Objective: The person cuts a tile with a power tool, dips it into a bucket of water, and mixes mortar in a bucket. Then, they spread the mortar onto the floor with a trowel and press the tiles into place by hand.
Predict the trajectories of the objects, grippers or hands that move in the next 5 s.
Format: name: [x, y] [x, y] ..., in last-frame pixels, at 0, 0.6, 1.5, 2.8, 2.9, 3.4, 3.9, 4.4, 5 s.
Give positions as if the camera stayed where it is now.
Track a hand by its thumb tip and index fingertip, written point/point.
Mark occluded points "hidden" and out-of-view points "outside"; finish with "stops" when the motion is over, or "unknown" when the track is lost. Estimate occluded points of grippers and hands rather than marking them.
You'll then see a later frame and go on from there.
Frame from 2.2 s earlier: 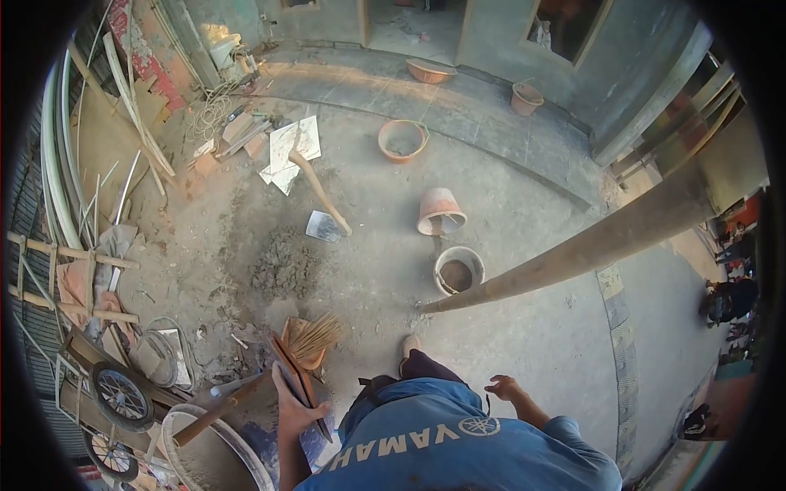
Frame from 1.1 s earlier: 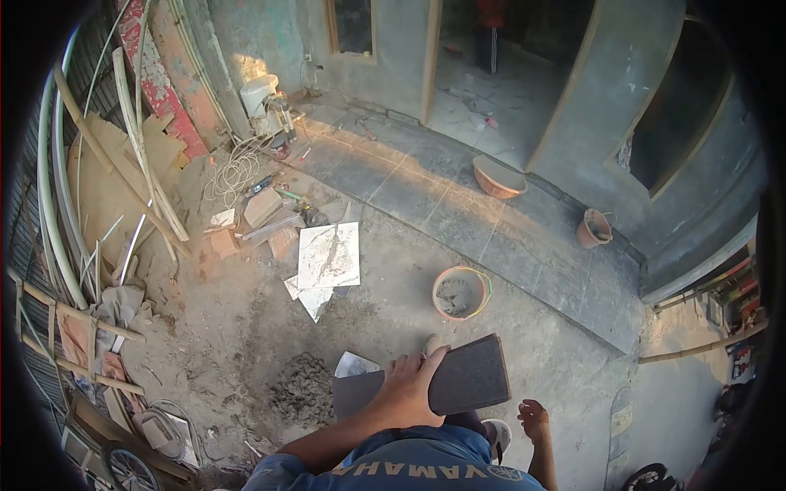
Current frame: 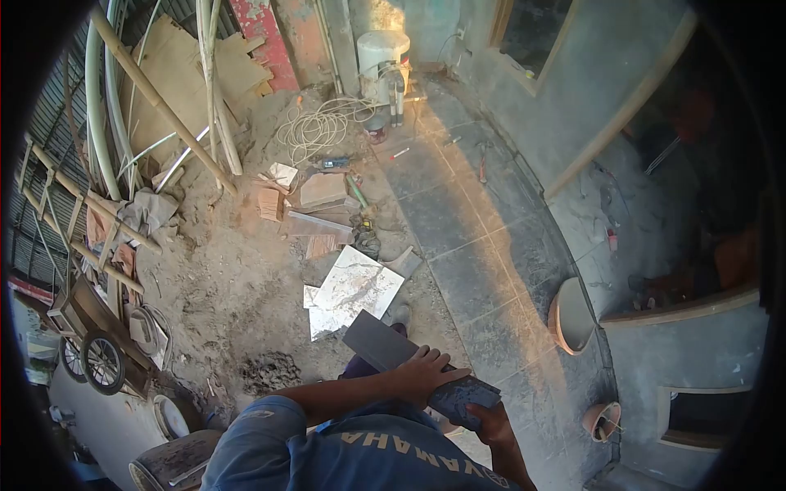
stack of dark gray rectangular tiles: [418, 368] [461, 135] [482, 44] [438, 94] [438, 96] [434, 94] [426, 77] hidden hidden
left hand: [426, 402]/[471, 371] [473, 228]/[502, 179] [415, 116]/[398, 121] [456, 110]/[439, 115] [457, 109]/[440, 115] [456, 115]/[440, 119] [444, 105]/[430, 109] [445, 85]/[433, 95] [492, 118]/[492, 128]
right hand: [468, 409]/[464, 389] [510, 206]/[507, 204] [496, 77]/[500, 83] [446, 105]/[445, 109] [442, 105]/[444, 110] [438, 110]/[441, 114] [497, 125]/[505, 133] [473, 61]/[478, 79] [486, 81]/[474, 91]

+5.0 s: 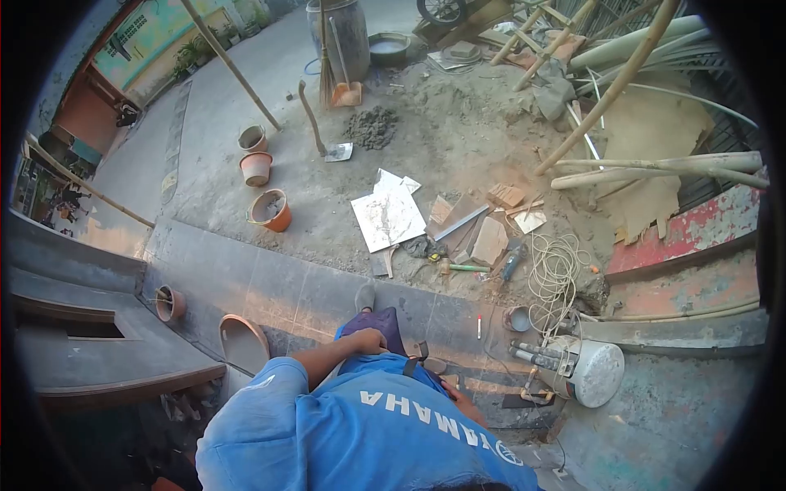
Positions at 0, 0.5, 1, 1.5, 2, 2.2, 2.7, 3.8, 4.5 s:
orange mortar bucket with yellow handle: [169, 304] [169, 304] [169, 304] [169, 304] [169, 304] [169, 304] [169, 304] [158, 311] [199, 383]
steel trowel with wooden handle: hidden [164, 297] [164, 297] [164, 297] [164, 297] [164, 297] [164, 297] [148, 301] [185, 384]
left hand: [387, 355]/[382, 351] [314, 308]/[320, 305] [268, 295]/[266, 296] [268, 274]/[268, 281] [195, 241]/[196, 249] [197, 293]/[198, 302] [210, 267]/[222, 277] [182, 251]/[192, 252] [202, 264]/[216, 263]
right hand: [439, 399]/[441, 383] [390, 319]/[401, 312] [386, 256]/[393, 251] [329, 170]/[334, 163] [268, 153]/[277, 151] [240, 170]/[248, 165] [155, 284]/[162, 282] [131, 326]/[131, 319] [175, 392]/[174, 387]

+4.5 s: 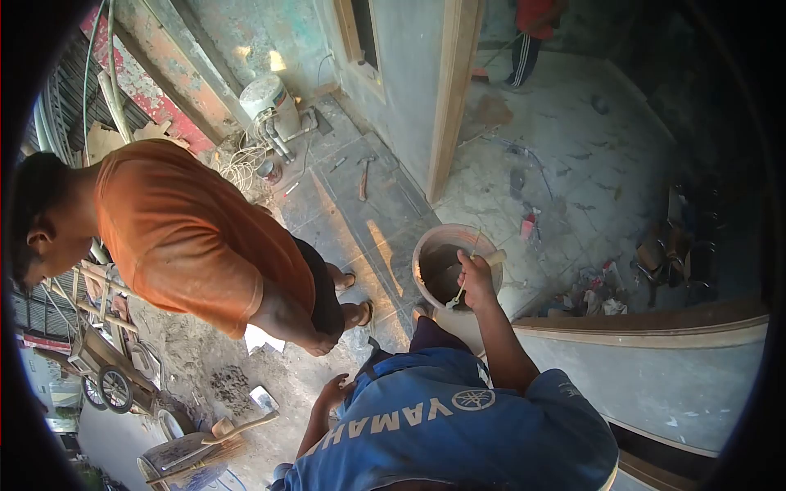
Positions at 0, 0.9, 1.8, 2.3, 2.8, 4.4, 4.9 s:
orange mortar bucket with yellow handle: [456, 268] [318, 195] [256, 220] stops
steel trowel with wooden handle: [469, 273] [327, 172] [254, 215] stops
left hand: [354, 385]/[346, 375] [272, 277]/[267, 280] [239, 257]/[241, 269] [229, 238]/[230, 244] [234, 53]/[232, 43] unknown
right hand: [460, 251]/[465, 263] [293, 181]/[302, 182] [244, 216]/[248, 213] [293, 128]/[302, 123] [335, 49]/[352, 47] unknown

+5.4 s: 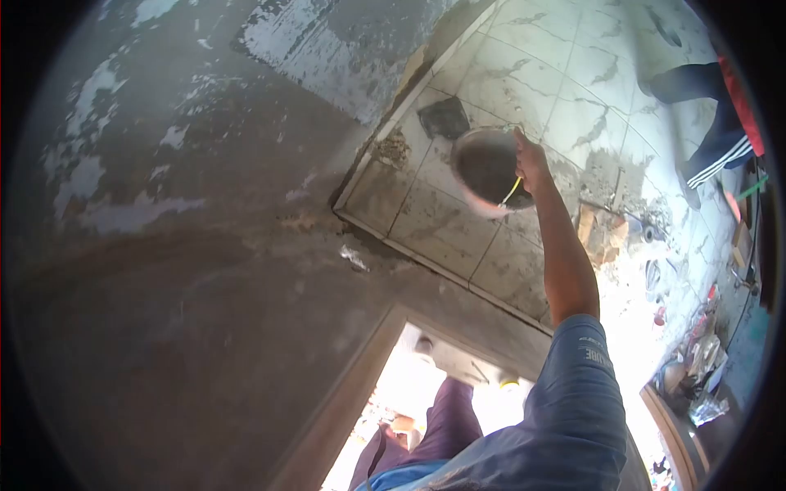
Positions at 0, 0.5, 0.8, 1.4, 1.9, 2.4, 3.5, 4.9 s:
steel trowel with wooden handle: [394, 436] [394, 436] [394, 436] [394, 436] [394, 436] [393, 438] [404, 431] [432, 401]
mortar bucket with yellow handle and green grip: [494, 171] outside outside [399, 408] [409, 390] stops

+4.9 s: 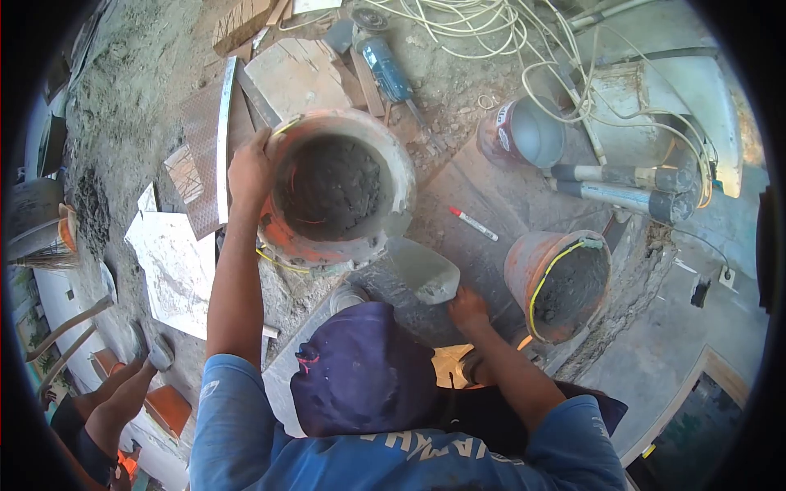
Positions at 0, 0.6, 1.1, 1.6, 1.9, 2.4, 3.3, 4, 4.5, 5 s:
steel trowel with wooden handle: [437, 282] [427, 295] [627, 347] [575, 302] [597, 308] [598, 305] [606, 337] [610, 344] [604, 319] [615, 316]
left hand: [280, 135]/[268, 139] [280, 135]/[272, 135] [555, 245]/[550, 222] [567, 253]/[559, 241] [562, 258]/[557, 249] [574, 256]/[568, 246] [569, 251]/[563, 242] [571, 250]/[565, 243] [570, 239]/[561, 237] [592, 263]/[581, 255]
right hand: [450, 301]/[454, 292] [442, 315]/[447, 304] [629, 382]/[628, 377] [577, 328]/[581, 320] [606, 341]/[603, 328] [619, 311]/[630, 301] [600, 358]/[605, 368] [611, 364]/[618, 372] [596, 336]/[602, 344] [626, 323]/[630, 329]

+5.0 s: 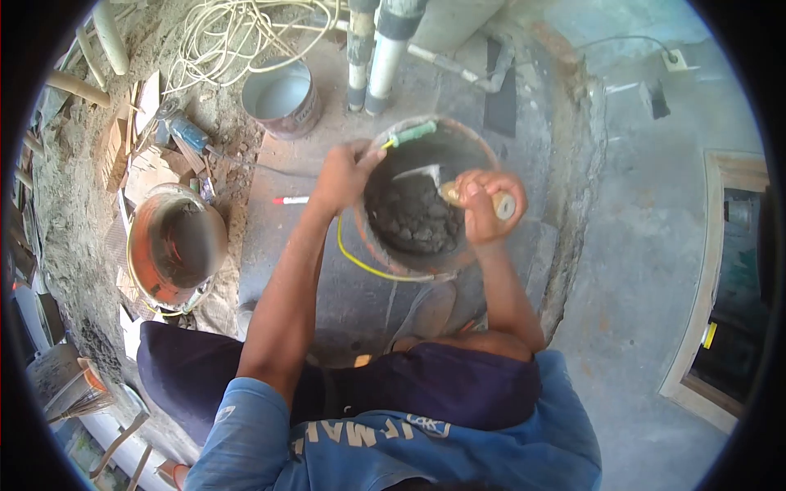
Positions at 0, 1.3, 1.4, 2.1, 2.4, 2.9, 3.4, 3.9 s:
steel trowel with wooden handle: [442, 187] [526, 194] [518, 223] [499, 266] [479, 266] [493, 229] [483, 218] [451, 236]
mortar bucket with yellow handle and green grip: [427, 196] [452, 212] [453, 211] [452, 210] [446, 212] [452, 212] [440, 208] [441, 207]
left hand: [385, 151]/[379, 153] [482, 166]/[470, 169] [480, 163]/[469, 166] [437, 161]/[436, 149] [433, 167]/[429, 157] [431, 171]/[428, 160] [407, 161]/[403, 153] [405, 162]/[400, 155]
right hand: [473, 183]/[488, 188] [547, 224]/[550, 221] [534, 246]/[540, 242] [498, 279]/[504, 285] [470, 281]/[476, 289] [499, 266]/[509, 266] [484, 264]/[499, 255] [466, 275]/[475, 258]

